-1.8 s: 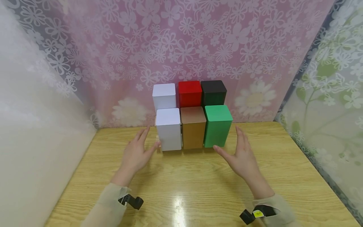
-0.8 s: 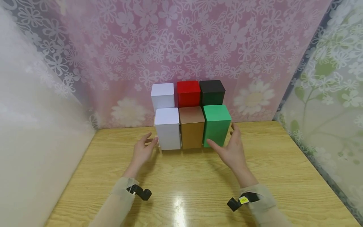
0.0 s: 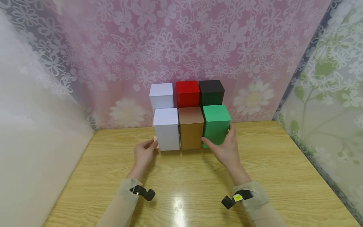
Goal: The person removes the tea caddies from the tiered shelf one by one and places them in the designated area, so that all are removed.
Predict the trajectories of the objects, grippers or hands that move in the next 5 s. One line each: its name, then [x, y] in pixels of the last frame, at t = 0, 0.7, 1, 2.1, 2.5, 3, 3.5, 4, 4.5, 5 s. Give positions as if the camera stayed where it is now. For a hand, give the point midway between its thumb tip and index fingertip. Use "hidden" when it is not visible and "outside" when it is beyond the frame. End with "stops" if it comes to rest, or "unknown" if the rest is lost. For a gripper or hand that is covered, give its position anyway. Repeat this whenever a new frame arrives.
green tea caddy: [216, 125] [216, 125] [216, 126] [220, 126] [231, 126] [245, 126] [257, 126] [264, 128] stops
right hand: [220, 129] [218, 128] [218, 128] [223, 131] [233, 131] [247, 131] [260, 130] [268, 131] [271, 133] [271, 130]

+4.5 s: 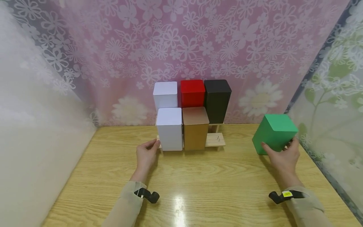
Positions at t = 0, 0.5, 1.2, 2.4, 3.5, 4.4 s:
green tea caddy: [275, 133] [274, 130] [271, 124] stops
right hand: [278, 137] [278, 133] [275, 126] [275, 125] [279, 132] [245, 131]

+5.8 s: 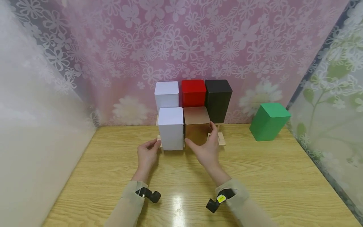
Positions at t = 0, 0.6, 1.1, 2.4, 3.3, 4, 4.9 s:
brown tea caddy: [197, 127] [197, 127] [201, 127] [219, 126] [244, 126] [246, 128] [243, 125]
right hand: [201, 130] [200, 131] [204, 130] [221, 130] [247, 129] [249, 130] [247, 127]

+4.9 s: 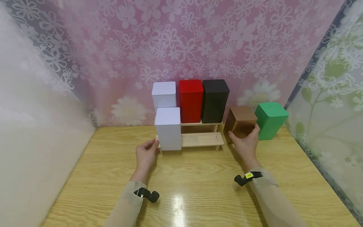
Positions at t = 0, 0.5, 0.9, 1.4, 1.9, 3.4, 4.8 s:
brown tea caddy: [240, 124] [239, 123] [238, 123] [233, 121] stops
right hand: [245, 126] [245, 124] [245, 124] [247, 126] [245, 125] [185, 130] [176, 130]

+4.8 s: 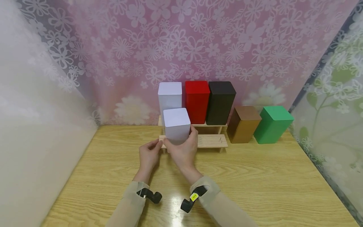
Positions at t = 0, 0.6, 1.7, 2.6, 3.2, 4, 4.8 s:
white tea caddy: [177, 129] [191, 131] [247, 135] [284, 143] [288, 145] [285, 139] [285, 138]
right hand: [181, 131] [195, 133] [252, 140] [287, 144] [291, 148] [290, 142] [291, 141]

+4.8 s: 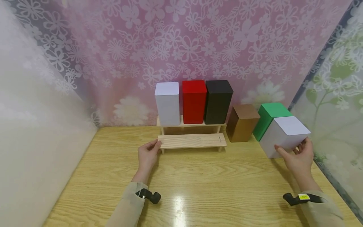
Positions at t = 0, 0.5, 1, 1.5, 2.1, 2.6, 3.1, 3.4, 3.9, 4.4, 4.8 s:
right hand: [290, 139] [304, 138] [309, 133] [294, 130] [270, 127] [254, 120] [243, 116] [237, 112] [229, 107] [223, 105] [221, 106]

